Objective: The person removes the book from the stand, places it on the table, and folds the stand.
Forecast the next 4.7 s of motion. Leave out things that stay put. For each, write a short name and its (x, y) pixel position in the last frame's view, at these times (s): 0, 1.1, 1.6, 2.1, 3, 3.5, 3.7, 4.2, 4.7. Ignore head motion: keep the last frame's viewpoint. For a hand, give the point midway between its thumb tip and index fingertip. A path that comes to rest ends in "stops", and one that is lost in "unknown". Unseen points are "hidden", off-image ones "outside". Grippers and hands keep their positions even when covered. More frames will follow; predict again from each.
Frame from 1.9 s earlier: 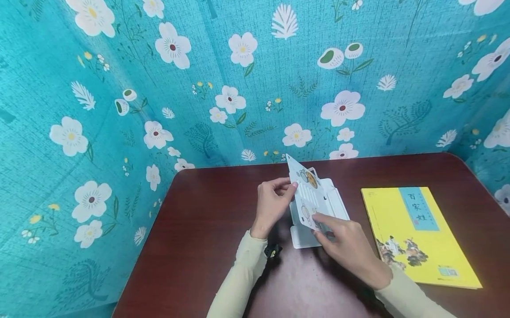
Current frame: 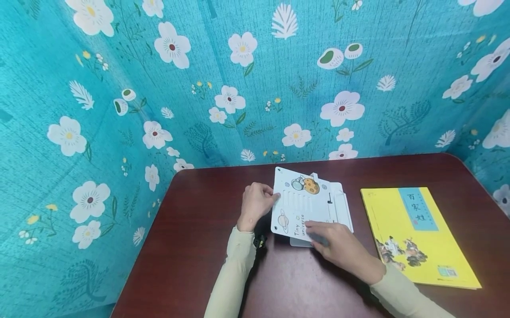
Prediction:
left hand: (280, 195) (277, 206) stops
right hand: (312, 236) (318, 237) (317, 238) (317, 238) (311, 197) (315, 179) stops

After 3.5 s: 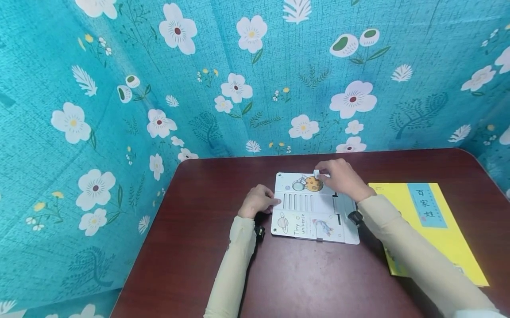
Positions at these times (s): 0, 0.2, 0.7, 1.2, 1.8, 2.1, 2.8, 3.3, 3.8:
right hand: (322, 173) (322, 170) (322, 172) (322, 174) (329, 186) (332, 193) (347, 198) (348, 202) (342, 208)

